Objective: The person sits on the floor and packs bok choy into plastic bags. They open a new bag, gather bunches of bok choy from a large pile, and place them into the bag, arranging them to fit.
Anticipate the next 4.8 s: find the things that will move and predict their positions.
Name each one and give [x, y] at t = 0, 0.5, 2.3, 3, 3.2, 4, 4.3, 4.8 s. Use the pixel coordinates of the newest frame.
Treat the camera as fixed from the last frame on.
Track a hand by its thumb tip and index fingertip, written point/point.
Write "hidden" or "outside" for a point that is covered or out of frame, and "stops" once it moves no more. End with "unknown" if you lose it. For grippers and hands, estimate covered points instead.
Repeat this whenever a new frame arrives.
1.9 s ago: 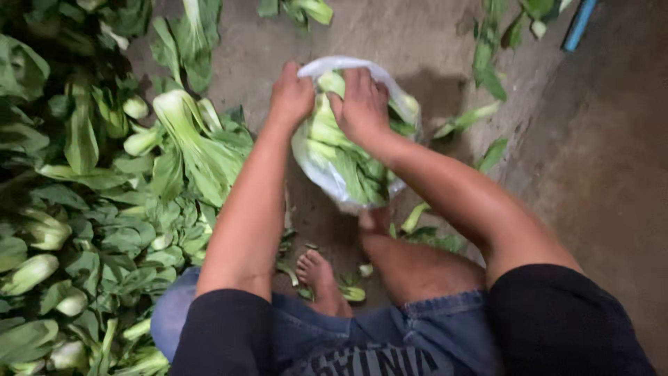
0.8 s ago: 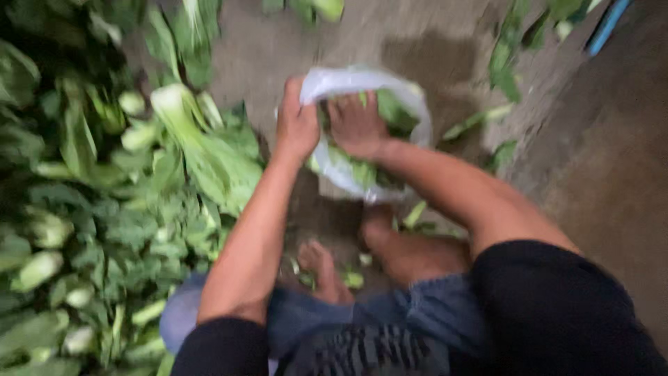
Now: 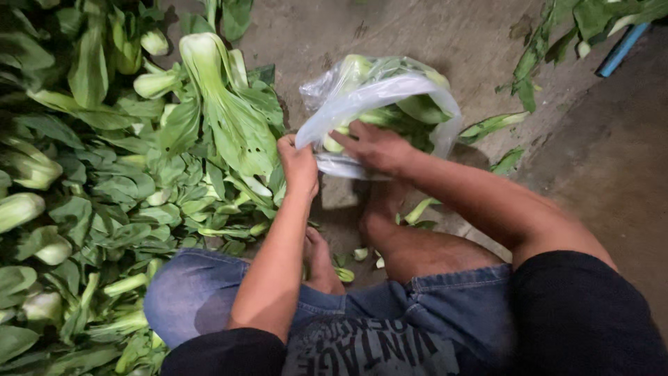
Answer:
clear plastic bag: [381, 117] [385, 107] [345, 134] stops
bunch of bok choy: [381, 120] [391, 103] [368, 103] stops
bunch of bok choy: hidden hidden outside [208, 186] [227, 188] [79, 307] [91, 321] [263, 354]
left hand: [308, 139]/[300, 138] [327, 130]/[313, 116] outside outside outside [49, 313]/outside [69, 364]/[9, 313] outside/[81, 324]
right hand: [354, 155]/[330, 133] [366, 147]/[336, 128] [331, 75]/[321, 28] [174, 185]/[149, 128] [194, 189]/[178, 124] [93, 301]/[20, 260] [113, 294]/[47, 252] [293, 306]/[273, 268]

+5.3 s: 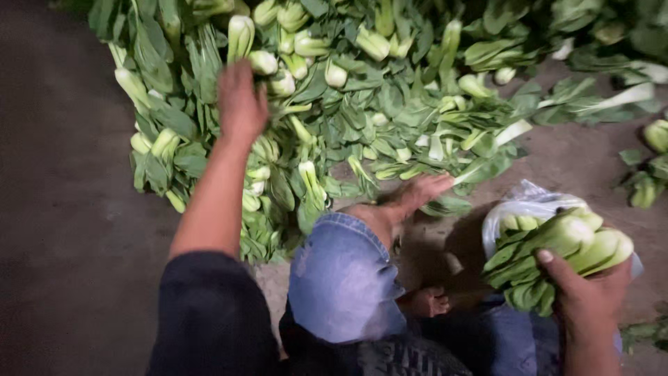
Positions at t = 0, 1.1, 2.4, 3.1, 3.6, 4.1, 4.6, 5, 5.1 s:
bunch of bok choy: [558, 254] [467, 127] outside outside outside outside [632, 256] [576, 248] [574, 248]
left hand: [265, 88]/[255, 57] [455, 165]/[448, 114] outside [658, 351]/outside outside outside [302, 88]/[304, 60] [290, 114]/[294, 88] [289, 133]/[291, 105]
right hand: [540, 251]/[588, 225] [471, 147]/[536, 111] outside outside [647, 347]/outside outside [605, 251]/[652, 231] [536, 249]/[601, 218] [536, 248]/[611, 218]

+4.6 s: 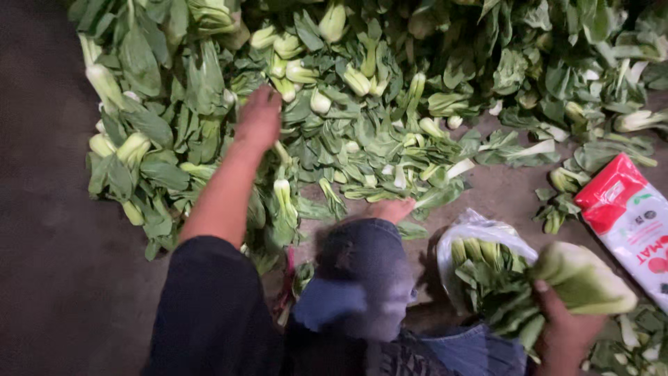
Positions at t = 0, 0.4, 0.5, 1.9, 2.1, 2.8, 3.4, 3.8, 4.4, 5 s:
clear plastic bag: [480, 261] [480, 261] [480, 261] hidden hidden [485, 278] [488, 275] [486, 277] [496, 276] [492, 275]
bunch of bok choy: [558, 287] [518, 279] [517, 278] outside outside [465, 273] [466, 271] [464, 273] stops
left hand: [278, 116]/[283, 91] [264, 139]/[271, 116] [262, 158]/[269, 131] [621, 210]/[606, 159] [647, 260]/[633, 216] [421, 245]/[429, 238] [424, 259]/[423, 249] [415, 251]/[417, 239] [432, 266]/[440, 247] [424, 266]/[437, 251]
right hand: [539, 283]/[571, 267] [486, 281]/[535, 255] [486, 280]/[542, 255] [561, 239]/[636, 219] [601, 280]/[663, 273] [446, 287]/[484, 267] [444, 283]/[492, 262] [449, 290]/[492, 266] [450, 293]/[477, 265] [436, 287]/[479, 261]

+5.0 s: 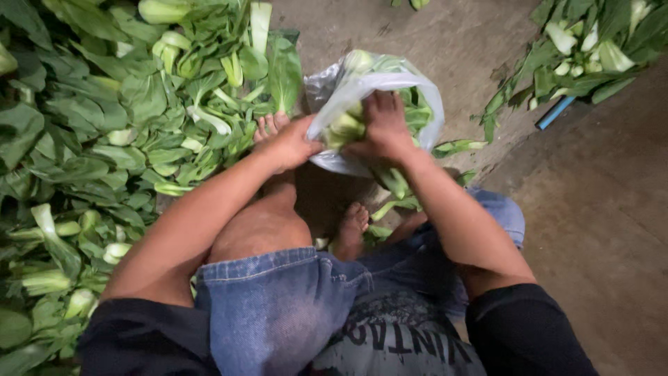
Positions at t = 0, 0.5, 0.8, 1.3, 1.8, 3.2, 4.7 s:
clear plastic bag: [374, 112] [375, 113] [374, 114] [372, 115] [373, 112] [365, 123] [365, 123]
bunch of bok choy: [357, 129] [360, 124] [359, 124] [357, 127] [362, 117] [361, 148] [361, 148]
bunch of bok choy: hidden hidden hidden hidden hidden outside [309, 139]
left hand: [320, 148]/[320, 118] [325, 141]/[321, 103] [322, 137]/[326, 116] [323, 127]/[330, 93] [334, 128]/[338, 96] [52, 116]/outside [210, 86]/[190, 29]
right hand: [348, 152]/[364, 90] [344, 150]/[362, 93] [346, 149]/[354, 93] [338, 143]/[349, 87] [344, 132]/[352, 72] [273, 136]/[244, 89] [313, 152]/[308, 70]

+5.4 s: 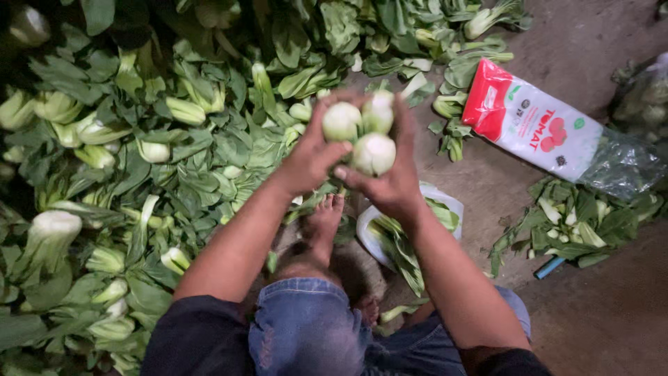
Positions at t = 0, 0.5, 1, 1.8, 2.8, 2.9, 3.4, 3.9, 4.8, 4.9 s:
bunch of bok choy: [362, 134] [437, 134] [422, 146] [421, 137] [488, 243] [473, 244] [407, 220] [419, 204] stops
left hand: [345, 150]/[348, 95] [410, 132]/[415, 99] [420, 145]/[415, 111] [406, 128]/[414, 105] [401, 216]/[394, 189] [398, 217]/[391, 194] [386, 188]/[380, 177] [396, 183]/[390, 181] [403, 184]/[401, 172] [406, 194]/[405, 181]
right hand: [343, 179]/[399, 105] [430, 159]/[479, 108] [418, 185]/[449, 149] [410, 172]/[466, 118] [473, 261]/[523, 223] [460, 262]/[502, 221] [403, 245]/[420, 202] [414, 220]/[413, 196] [404, 220]/[430, 191] [405, 219]/[431, 189]

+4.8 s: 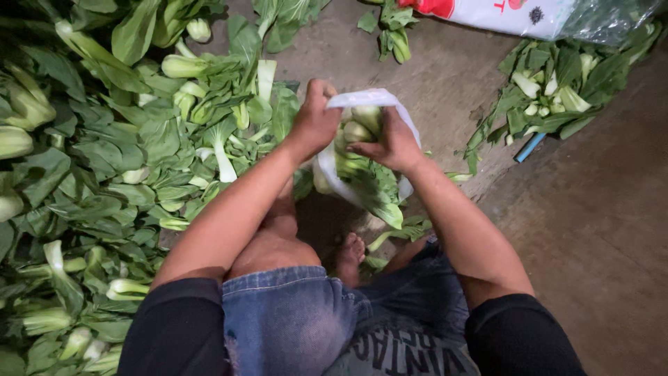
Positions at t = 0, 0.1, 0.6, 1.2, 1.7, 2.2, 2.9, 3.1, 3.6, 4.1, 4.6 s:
clear plastic bag: [365, 148] [366, 148] [367, 144] [370, 144] [370, 143] [371, 143] [374, 142] [376, 144] [370, 147] [387, 145] [377, 135]
bunch of bok choy: [363, 125] [368, 127] [362, 121] [361, 125] [361, 120] [363, 122] [393, 133] [398, 133] [389, 139] stops
left hand: [340, 108]/[334, 93] [348, 118]/[342, 102] [334, 105]/[337, 99] [327, 107]/[332, 96] [332, 108]/[336, 97] [334, 106]/[338, 93] [339, 106]/[345, 93] [345, 112]/[353, 86] [319, 162]/[301, 144] [343, 107]/[339, 88] [40, 147]/outside
right hand: [355, 149]/[376, 103] [354, 148]/[376, 101] [356, 147]/[367, 111] [359, 152]/[365, 104] [354, 146]/[367, 95] [363, 135]/[373, 102] [354, 124]/[356, 109] [355, 124]/[358, 112] [408, 117]/[412, 106] [415, 157]/[403, 157] [338, 192]/[337, 186]

